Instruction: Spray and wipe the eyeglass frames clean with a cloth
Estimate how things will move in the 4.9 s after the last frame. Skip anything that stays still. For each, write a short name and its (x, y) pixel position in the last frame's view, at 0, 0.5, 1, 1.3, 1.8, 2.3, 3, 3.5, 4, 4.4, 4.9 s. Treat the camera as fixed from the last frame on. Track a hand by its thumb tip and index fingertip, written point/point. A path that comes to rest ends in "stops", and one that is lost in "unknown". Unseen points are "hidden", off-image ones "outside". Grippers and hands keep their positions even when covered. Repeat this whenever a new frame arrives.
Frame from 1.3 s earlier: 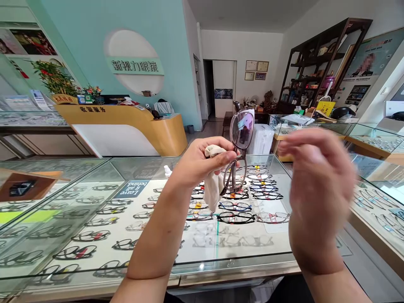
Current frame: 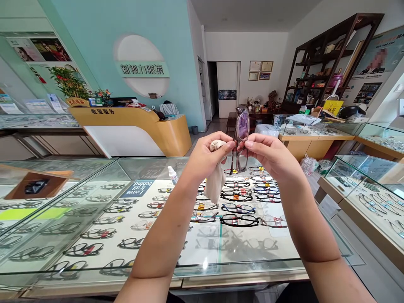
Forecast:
thin-framed eyeglasses with purple-glinting lenses: (242, 140) (242, 149) (253, 134) (256, 131) (266, 123) (282, 116) (275, 120) (275, 122) (265, 131) (243, 168) (234, 176)
beige cleaning cloth: hidden (200, 139) hidden hidden hidden (216, 208) (200, 220) stops
small white spray bottle: (173, 175) (173, 175) (173, 175) (173, 175) (173, 175) (173, 175) (174, 176) (174, 177) (175, 161) (209, 172) (222, 177)
left hand: (244, 147)/(232, 148) (210, 130)/(214, 131) (238, 150)/(243, 146) (244, 155)/(251, 147) (247, 151)/(243, 149) (221, 182)/(224, 170) (177, 161)/(181, 163) (177, 165)/(165, 165) (184, 164)/(181, 163) (198, 154)/(215, 176) (229, 171)/(224, 181)
right hand: (243, 143)/(246, 148) (241, 149)/(246, 156) (255, 132)/(258, 138) (259, 130)/(262, 136) (270, 122)/(267, 127) (283, 120)/(283, 122) (276, 120)/(274, 124) (278, 122)/(275, 125) (265, 133)/(268, 139) (242, 171)/(246, 173) (232, 181)/(236, 184)

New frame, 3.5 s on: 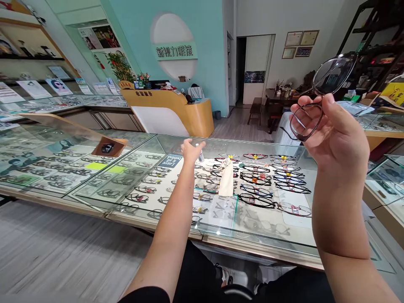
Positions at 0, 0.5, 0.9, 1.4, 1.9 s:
thin-framed eyeglasses with purple-glinting lenses: (319, 98) (304, 107) (268, 150) (257, 157) (260, 157)
small white spray bottle: (200, 153) (202, 139) (234, 150) (246, 157) (245, 155)
left hand: (203, 143)/(193, 142) (209, 142)/(207, 141) (226, 132)/(238, 155) (253, 153)/(246, 161) (251, 150)/(246, 161)
right hand: (323, 97)/(317, 101) (305, 108)/(305, 118) (267, 152)/(269, 156) (256, 161)/(258, 166) (260, 158)/(262, 163)

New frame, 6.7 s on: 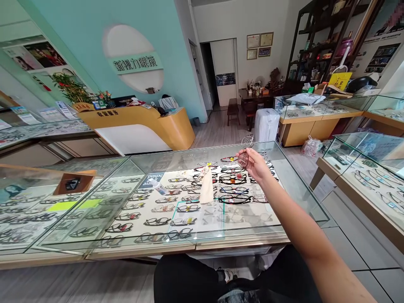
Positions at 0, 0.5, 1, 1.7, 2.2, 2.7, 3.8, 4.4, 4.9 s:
thin-framed eyeglasses with purple-glinting lenses: (245, 151) (246, 151) (242, 153) (242, 154) (241, 149) (241, 130) (231, 134) (229, 135) (234, 131)
beige cleaning cloth: (206, 187) (206, 187) (206, 187) (206, 187) (199, 166) (227, 169) (216, 161) (219, 160) (219, 150)
right hand: (246, 149)/(245, 152) (247, 149)/(245, 152) (241, 149)/(243, 154) (241, 151)/(242, 154) (243, 148)/(243, 151) (240, 123)/(240, 132) (230, 130)/(232, 136) (226, 132)/(227, 139) (228, 127)/(232, 133)

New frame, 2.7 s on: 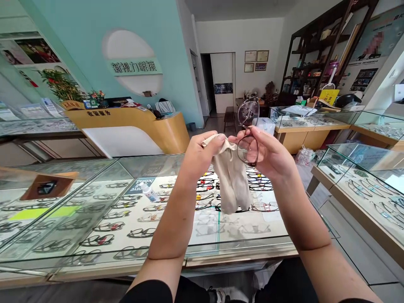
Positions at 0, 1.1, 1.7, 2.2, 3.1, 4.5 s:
thin-framed eyeglasses with purple-glinting lenses: (248, 131) (235, 137) (233, 138) (239, 133) (241, 127) (248, 123)
beige cleaning cloth: (231, 173) (217, 165) (221, 163) (222, 153) (231, 156) (236, 162)
left hand: (229, 135)/(212, 152) (226, 137)/(221, 148) (224, 137)/(217, 143) (217, 133)/(212, 142) (235, 147)/(231, 150) (239, 141)/(229, 150)
right hand: (247, 124)/(246, 134) (235, 132)/(235, 139) (231, 134)/(231, 142) (234, 129)/(235, 135) (234, 130)/(240, 136) (247, 122)/(246, 131)

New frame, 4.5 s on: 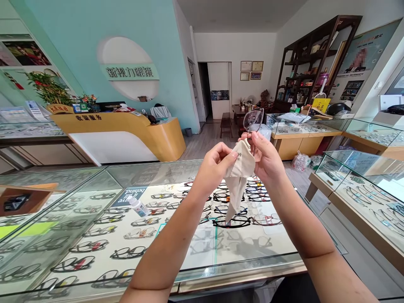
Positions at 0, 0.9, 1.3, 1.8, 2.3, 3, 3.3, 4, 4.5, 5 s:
thin-framed eyeglasses with purple-glinting lenses: (252, 132) (248, 136) (247, 137) (239, 137) (240, 136) (243, 137) (255, 132) (242, 135) (244, 137) (239, 134)
left hand: (242, 152)/(230, 160) (239, 154)/(232, 155) (236, 155)/(228, 157) (245, 156)/(235, 161) (249, 159)/(242, 157) (254, 157)/(242, 144) (250, 153)/(244, 149) (246, 152)/(246, 143) (250, 154)/(247, 149) (245, 155)/(242, 145)
right hand: (251, 132)/(249, 140) (248, 134)/(246, 139) (249, 133)/(246, 140) (241, 141)/(240, 144) (239, 140)/(241, 146) (233, 145)/(238, 144) (247, 135)/(249, 137) (237, 141)/(240, 143) (235, 143)/(239, 145) (241, 139)/(237, 144)

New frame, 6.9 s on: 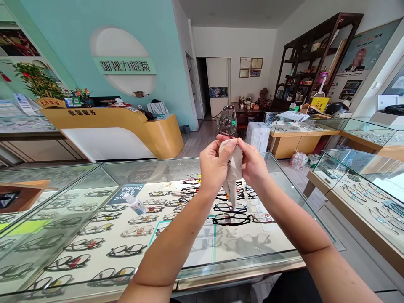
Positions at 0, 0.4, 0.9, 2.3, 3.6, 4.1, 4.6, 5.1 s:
thin-framed eyeglasses with purple-glinting lenses: (227, 131) (240, 133) (243, 133) (243, 132) (237, 130) (223, 123) (236, 132) (243, 131)
beige cleaning cloth: (232, 168) (231, 167) (229, 170) (234, 174) (230, 168) (226, 163) (232, 168) (238, 166)
left hand: (237, 138)/(233, 144) (240, 141)/(239, 149) (233, 137)/(234, 143) (225, 136)/(222, 150) (240, 148)/(233, 151) (225, 141)/(219, 144) (242, 153)/(232, 153) (249, 151)/(240, 152)
right hand: (235, 138)/(226, 143) (241, 137)/(234, 140) (245, 133)/(238, 135) (245, 135)/(240, 138) (243, 133)/(238, 136) (239, 150)/(242, 156) (240, 137)/(236, 138) (244, 134)/(240, 136)

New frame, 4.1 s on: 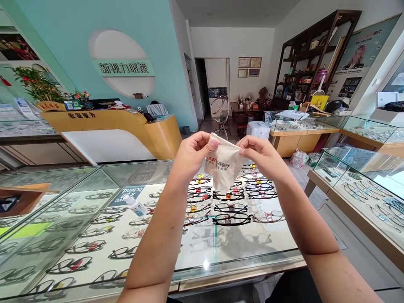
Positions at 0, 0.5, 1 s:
thin-framed eyeglasses with purple-glinting lenses: (220, 123) (234, 132) (241, 131)
beige cleaning cloth: (224, 163) (230, 168) (236, 166)
left hand: (223, 142)/(217, 144) (241, 153)/(231, 153) (247, 151)/(239, 152)
right hand: (238, 150)/(241, 156) (239, 137)/(234, 138) (242, 134)/(238, 136)

